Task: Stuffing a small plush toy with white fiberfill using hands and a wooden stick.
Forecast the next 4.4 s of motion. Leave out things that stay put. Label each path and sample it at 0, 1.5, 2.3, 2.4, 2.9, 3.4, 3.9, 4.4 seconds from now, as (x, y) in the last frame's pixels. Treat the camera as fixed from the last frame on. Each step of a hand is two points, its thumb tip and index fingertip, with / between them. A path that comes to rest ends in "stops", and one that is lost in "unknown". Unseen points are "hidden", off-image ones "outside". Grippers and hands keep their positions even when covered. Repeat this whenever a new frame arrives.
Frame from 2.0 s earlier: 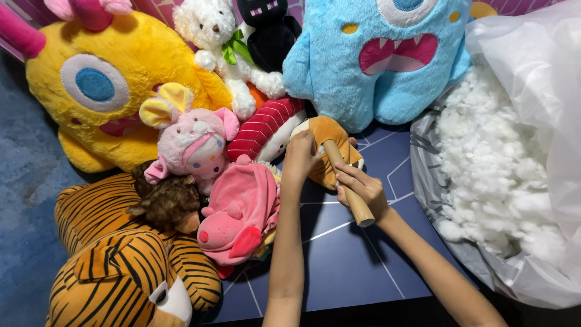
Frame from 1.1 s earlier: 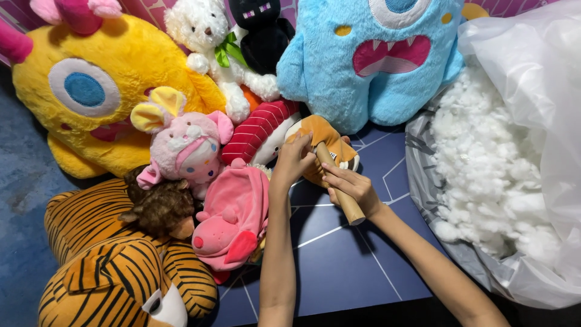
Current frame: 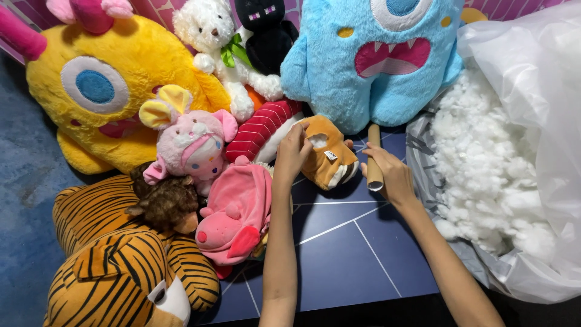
wooden stick: (374, 158) (361, 160) stops
right hand: (362, 163)/(364, 152) (321, 124)/(323, 123) (311, 138)/(322, 125) (314, 141)/(320, 126) (319, 144)/(323, 128) (316, 144)/(316, 127) (387, 121)/(409, 107) (419, 127)/(444, 126)

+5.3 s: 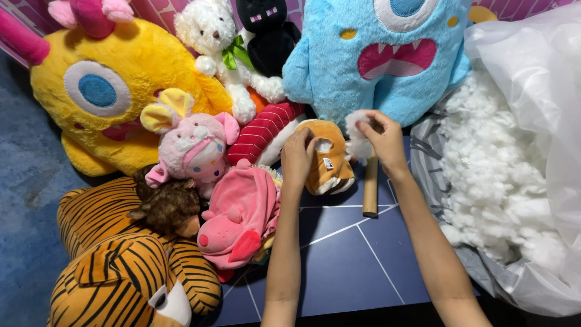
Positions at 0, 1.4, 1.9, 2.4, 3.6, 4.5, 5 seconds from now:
clump of white fiberfill: (359, 136) (326, 153) (318, 154) (324, 146) hidden (339, 154) (321, 144)
left hand: (318, 139)/(313, 142) (315, 149)/(308, 147) (311, 146)/(310, 143) (316, 158)/(314, 153) (325, 159)/(320, 154) (320, 149)/(315, 147) (312, 140)/(310, 140)
right hand: (355, 125)/(357, 116) (328, 147)/(326, 145) (318, 149)/(317, 146) (326, 143)/(327, 138) (330, 144)/(335, 137) (339, 158)/(347, 146) (325, 154)/(322, 147)

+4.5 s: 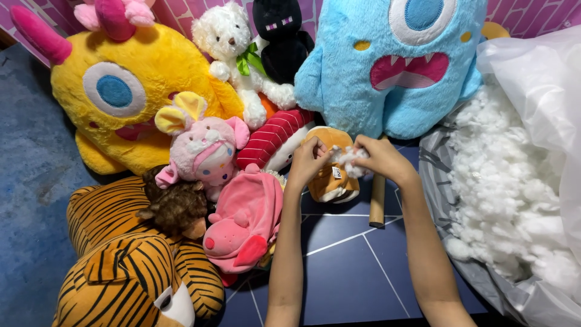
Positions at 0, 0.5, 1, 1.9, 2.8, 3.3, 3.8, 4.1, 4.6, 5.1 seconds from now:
clump of white fiberfill: (350, 161) (332, 150) (332, 147) (334, 157) hidden hidden hidden hidden hidden hidden
left hand: (331, 155)/(325, 153) (323, 145)/(321, 146) (326, 146)/(322, 147) (332, 152)/(326, 151) (331, 158)/(328, 156) (334, 173)/(330, 172) (327, 156)/(324, 156) (328, 159)/(324, 159) (329, 156)/(327, 156) (318, 139)/(323, 143)
right hand: (349, 164)/(358, 153) (336, 160)/(333, 153) (335, 152)/(338, 129) (336, 151)/(340, 149) (335, 154)/(335, 132) (349, 146)/(340, 141) (334, 158)/(339, 137) (340, 153)/(341, 138) (332, 154)/(343, 136) (336, 155)/(344, 132)

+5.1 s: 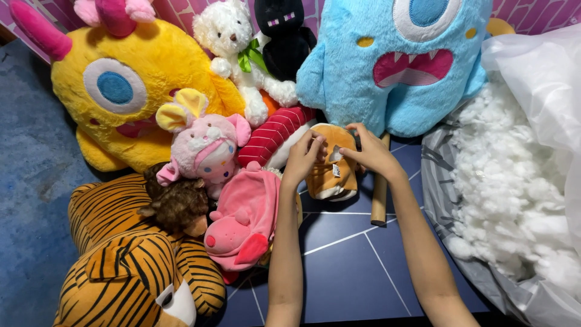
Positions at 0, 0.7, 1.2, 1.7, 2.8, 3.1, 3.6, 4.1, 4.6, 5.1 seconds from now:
small orange plush toy: (331, 163) (340, 173) (336, 175) (332, 175) (343, 174) (343, 174) (342, 174) (347, 172) (342, 175) (338, 173)
clump of white fiberfill: hidden hidden hidden hidden hidden hidden (441, 137) (400, 130) (340, 148) (341, 142)
left hand: (319, 138)/(325, 141) (342, 165)/(328, 149) (341, 162)/(323, 152) (331, 154)/(323, 152) (331, 144)/(326, 147) (333, 144)/(327, 146) (332, 145)/(329, 145) (334, 141)/(332, 142) (327, 145)/(327, 143) (335, 145)/(335, 145)
right hand: (337, 154)/(346, 131) (350, 151)/(324, 129) (349, 161)/(363, 156) (342, 144)/(349, 148) (447, 195)/(470, 163) (475, 190)/(469, 159) (439, 154)/(431, 141) (407, 146)/(395, 123) (351, 157)/(340, 148) (343, 141)/(348, 139)

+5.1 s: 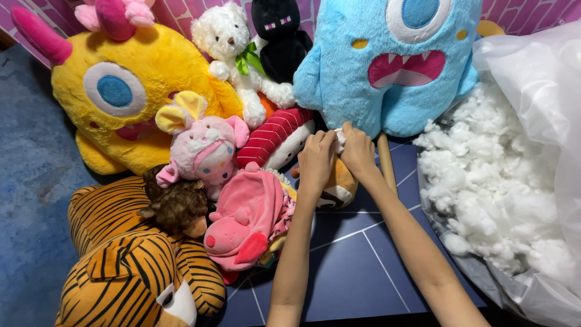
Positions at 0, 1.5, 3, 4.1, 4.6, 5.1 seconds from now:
clump of white fiberfill: (340, 141) (326, 147) (334, 148) hidden (332, 153) (327, 152)
left hand: (334, 144)/(334, 144) (316, 139)/(313, 141) (323, 144)/(320, 146) (329, 149)/(326, 152) (321, 147)/(319, 150) (317, 147)/(314, 150)
right hand: (341, 139)/(346, 138) (329, 158)/(328, 156) (334, 155)/(334, 132) (336, 148)/(340, 144) (349, 165)/(341, 150) (332, 146)/(337, 147)

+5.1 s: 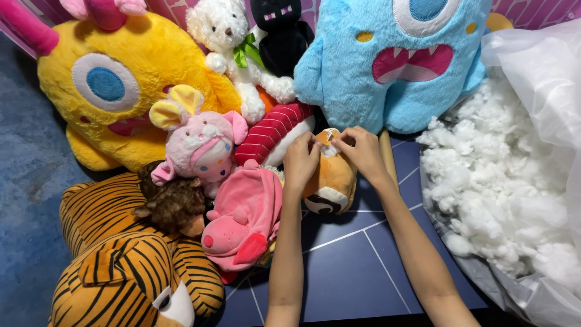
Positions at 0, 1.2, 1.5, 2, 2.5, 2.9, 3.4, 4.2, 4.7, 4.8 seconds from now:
small orange plush toy: (330, 173) (339, 176) (339, 176) (344, 177) (343, 177) (340, 177) stops
large clump of white fiberfill: hidden hidden hidden (453, 151) (442, 153) (415, 141) (340, 143) (345, 141) (341, 153) (339, 150)
left hand: (319, 144)/(316, 147) (336, 150)/(333, 152) (334, 148)/(330, 150) (336, 150)/(332, 151) (334, 148)/(331, 150) (329, 146)/(327, 148) (321, 149)/(317, 144) (329, 142)/(326, 142) stops
right hand: (335, 144)/(340, 145) (348, 152)/(353, 148) (357, 155)/(360, 138) (447, 191)/(443, 165) (449, 162)/(450, 155) (428, 150)/(425, 136) (331, 150)/(341, 151) (341, 154)/(348, 156) (337, 154)/(340, 150) (339, 154)/(343, 147)

